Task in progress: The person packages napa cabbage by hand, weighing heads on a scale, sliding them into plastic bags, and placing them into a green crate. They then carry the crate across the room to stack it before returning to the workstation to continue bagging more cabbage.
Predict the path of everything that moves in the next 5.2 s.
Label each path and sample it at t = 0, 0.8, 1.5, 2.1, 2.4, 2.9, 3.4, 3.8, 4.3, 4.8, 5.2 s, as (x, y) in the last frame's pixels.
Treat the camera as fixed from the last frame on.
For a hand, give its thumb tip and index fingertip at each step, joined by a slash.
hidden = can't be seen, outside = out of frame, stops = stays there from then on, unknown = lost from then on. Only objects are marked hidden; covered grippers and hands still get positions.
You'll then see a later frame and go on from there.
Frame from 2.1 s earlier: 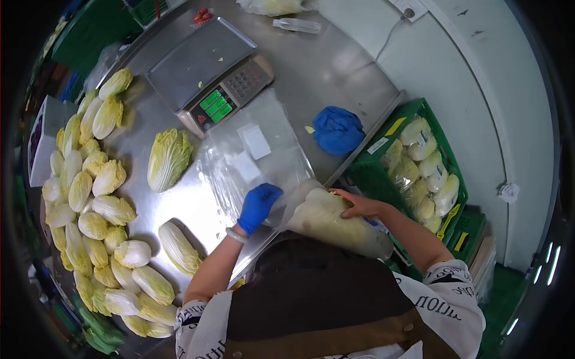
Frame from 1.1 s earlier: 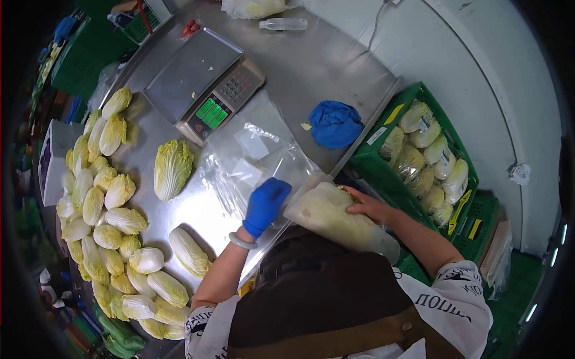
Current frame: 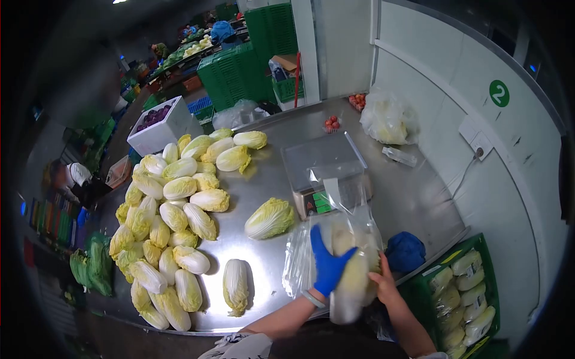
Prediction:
translucent plastic sheet: (350, 278) (328, 295) (314, 301) (331, 283) (426, 197) (362, 215) stops
pair of napa cabbages: (354, 265) (330, 289) (313, 286) (318, 281) (314, 286) (310, 289) (317, 311) (317, 309) (317, 310) (320, 316) (315, 313)
clear plastic bag with label: (346, 233) (326, 268) (312, 292) (318, 281) (316, 289) (309, 291) (321, 319) (321, 316) (321, 319) (320, 316) (315, 313)
left hand: (354, 247)/(339, 231) (304, 297)/(313, 294) (288, 294)/(288, 298) (288, 287)/(295, 295) (283, 291)/(289, 301) (269, 296)/(278, 302) (303, 357)/(306, 353) (305, 349)/(310, 348) (299, 350)/(294, 337) (289, 324)/(297, 329) (293, 321)/(298, 325)
right hand: (369, 274)/(377, 251) (365, 291)/(361, 286) (343, 291)/(348, 293) (324, 300)/(333, 285) (420, 281)/(428, 269) (346, 284)/(344, 280) (365, 336)/(359, 328) outside/(316, 357) (382, 334)/(378, 323) (348, 307)/(349, 320) (340, 327)/(346, 313)

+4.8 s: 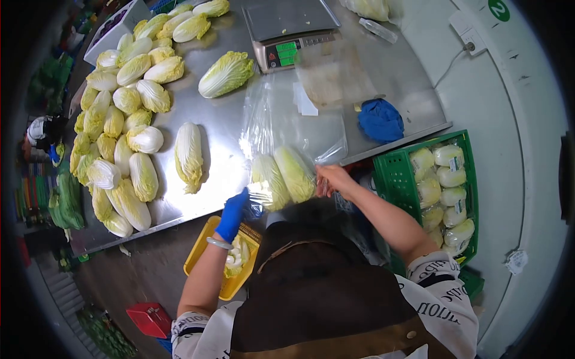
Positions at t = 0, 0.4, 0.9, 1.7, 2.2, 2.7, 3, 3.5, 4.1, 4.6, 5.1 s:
translucent plastic sheet: (334, 74) (334, 74) (334, 74) (334, 74) (334, 74) (301, 115) (276, 125) (273, 126) (282, 136) stops
pair of napa cabbages: (282, 178) (277, 175) (271, 155) (431, 178) (442, 168) stops
clear plastic bag with label: (282, 178) (278, 175) (271, 155) (428, 178) (442, 168) stops
napa cabbage head: (113, 121) (113, 121) (113, 121) (113, 121) (113, 121) (113, 121) (113, 121) (109, 116) (228, 46) (205, 73) (196, 114)
left hand: (247, 191)/(256, 199) (252, 191)/(259, 196) (229, 152)/(230, 146) (426, 183)/(428, 171) (313, 169)/(310, 165) (155, 130)/(152, 128) (118, 92)/(104, 87) (100, 104)/(93, 109) (157, 84)/(144, 72) (109, 143)/(101, 132) (108, 141)/(95, 134)
right hand: (316, 167)/(318, 186) (306, 190)/(314, 171) (290, 163)/(294, 141) (436, 197)/(441, 199) (390, 123)/(391, 105) (264, 123)/(269, 120) (241, 134)/(240, 124) (220, 123)/(219, 116) (210, 44)/(216, 44) (192, 76)/(195, 62) (193, 120)/(184, 100)

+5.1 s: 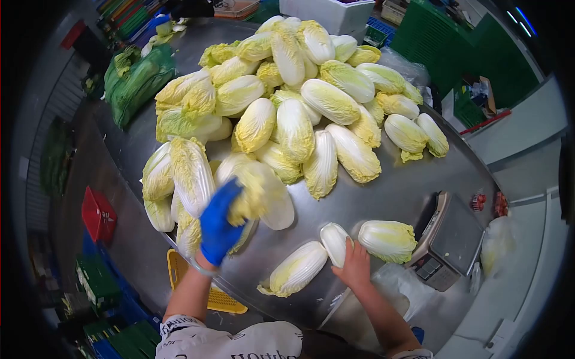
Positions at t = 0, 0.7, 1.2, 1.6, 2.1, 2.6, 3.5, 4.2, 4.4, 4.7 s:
translucent plastic sheet: (359, 319) (359, 319) (359, 319) (359, 319) (359, 319) (359, 319) (359, 319) (351, 312) (358, 315) (373, 329)
napa cabbage head: (339, 249) (356, 259) stops
napa cabbage head: (250, 187) (317, 234) stops
napa cabbage head: (279, 162) (286, 168) (285, 171) (341, 224) (430, 231) (464, 254) (396, 318) (377, 312) (384, 307) (392, 319)
napa cabbage head: (198, 97) (198, 97) (198, 97) (198, 97) (197, 94) (316, 214) (375, 313) (368, 316) (374, 317) (384, 332)
left hand: (249, 213)/(241, 187) (277, 157)/(278, 152) (275, 162)/(285, 160) (330, 244)/(350, 246) (199, 92)/(192, 82) (293, 222)/(297, 206) (372, 327)/(369, 307) (359, 306)/(360, 306) (376, 318)/(367, 311) (386, 337)/(380, 330)
right hand: (336, 265)/(348, 239) (331, 242)/(340, 222) (334, 252)/(339, 236) (367, 235)/(346, 222) (442, 244)/(436, 232) (472, 278)/(481, 279) (407, 330)/(418, 315) (383, 319)/(395, 311) (375, 323)/(399, 308) (384, 341)/(410, 318)

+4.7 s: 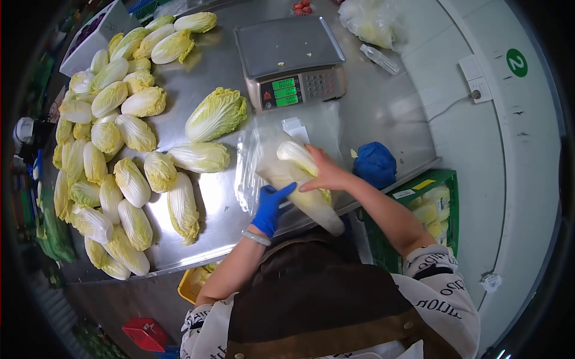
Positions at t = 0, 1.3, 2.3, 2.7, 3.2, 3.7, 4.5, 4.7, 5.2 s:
translucent plastic sheet: (301, 188) (342, 242) (285, 199) (280, 215) (280, 227) (302, 204) (320, 115) stops
clear plastic bag with label: (292, 139) (320, 171) (306, 161) (299, 189) (297, 227) (290, 210) (285, 234) (293, 246) (294, 255)
napa cabbage head: (302, 163) (359, 231) (324, 179) (313, 199) (317, 224) (314, 205) (300, 217) (302, 228) (302, 232)
napa cabbage head: (289, 182) (346, 240) (290, 193) (281, 214) (290, 224) (283, 206) (268, 225) (276, 238) (276, 242)
left hand: (293, 185)/(288, 183) (336, 201)/(339, 195) (273, 151)/(293, 153) (263, 209)/(281, 209) (248, 217)/(264, 219) (254, 214)/(269, 230) (258, 257)/(271, 262) (274, 274)/(283, 271) (275, 280)/(280, 276)
right hand: (302, 191)/(310, 145) (356, 230)/(353, 204) (353, 192)/(353, 173) (332, 227)/(338, 230) (342, 222)/(345, 229) (326, 276)/(334, 259) (332, 242)/(324, 236) (338, 258)/(332, 250) (307, 301)/(307, 297)

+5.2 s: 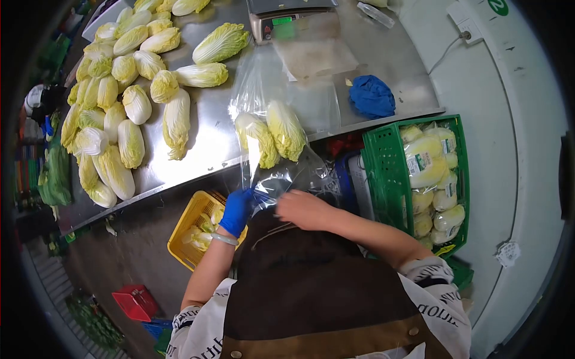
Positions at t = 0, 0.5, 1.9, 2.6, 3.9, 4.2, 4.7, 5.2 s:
pair of napa cabbages: (425, 162) (425, 162) (425, 162) (425, 162) (396, 253) (362, 323) outside outside
clear plastic bag with label: (425, 162) (425, 162) (425, 162) (425, 162) (396, 253) (362, 324) outside outside
clear plastic bag with label: (274, 153) (269, 143) (386, 135) (457, 224) (373, 302) (310, 358) outside outside
napa cabbage head: (286, 130) (284, 131) (376, 154) (442, 230) (362, 284) (297, 329) (231, 354) outside
napa cabbage head: (257, 140) (254, 141) (364, 118) (440, 209) (376, 272) (324, 324) outside outside
green crate of bagged cabbages: (418, 187) (418, 187) (418, 187) (418, 187) (373, 274) (317, 327) (240, 357) outside
left hand: (253, 192)/(259, 191) (251, 197)/(258, 179) (342, 120)/(347, 105) (426, 190)/(443, 177) (435, 218)/(427, 215) (411, 291)/(405, 289) outside outside
right hand: (286, 219)/(286, 214) (314, 173)/(299, 163) (408, 149)/(405, 148) (428, 218)/(449, 216) (365, 340)/(357, 337) outside/(253, 358) (184, 338)/(181, 337) (152, 342)/(151, 342)

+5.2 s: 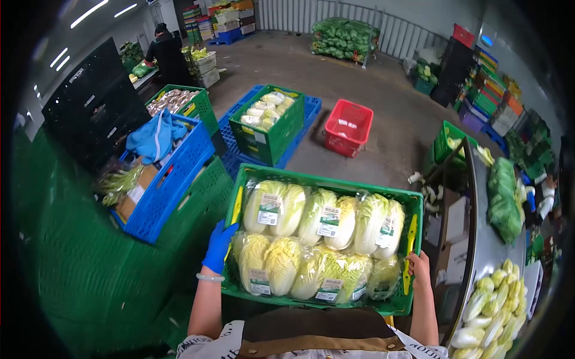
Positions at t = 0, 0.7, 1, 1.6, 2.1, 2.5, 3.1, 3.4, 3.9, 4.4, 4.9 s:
pair of napa cabbages: (269, 265) (267, 119) (277, 108) (274, 108) (272, 106) (267, 100) hidden hidden hidden hidden hidden
clear plastic bag with label: (267, 267) (267, 121) (278, 109) (275, 108) (272, 106) (267, 100) hidden hidden hidden hidden hidden
clear plastic bag with label: (323, 276) (295, 109) (293, 88) (281, 92) (282, 94) (277, 87) hidden hidden hidden hidden hidden
napa cabbage head: (336, 277) (304, 106) (297, 83) (283, 87) (283, 90) hidden hidden hidden hidden hidden hidden
napa cabbage head: (310, 273) (289, 112) (290, 94) (283, 97) (284, 99) hidden hidden hidden hidden hidden hidden
green crate of bagged cabbages: (322, 241) (278, 103) (274, 92) (265, 101) (266, 101) (262, 99) hidden hidden hidden hidden hidden
left hand: (239, 228)/(236, 221) (241, 97)/(236, 104) (247, 94)/(242, 104) (247, 103)/(241, 110) (251, 101)/(242, 108) (296, 164)/(299, 171) (321, 269)/(322, 269) (342, 320)/(347, 316) outside outside unknown
right hand: (411, 256)/(413, 256) (347, 93)/(350, 93) (316, 70)/(319, 69) (294, 79)/(294, 79) (292, 79)/(289, 75) (289, 126)/(286, 132) (261, 216)/(260, 218) (235, 282)/(235, 283) outside unknown

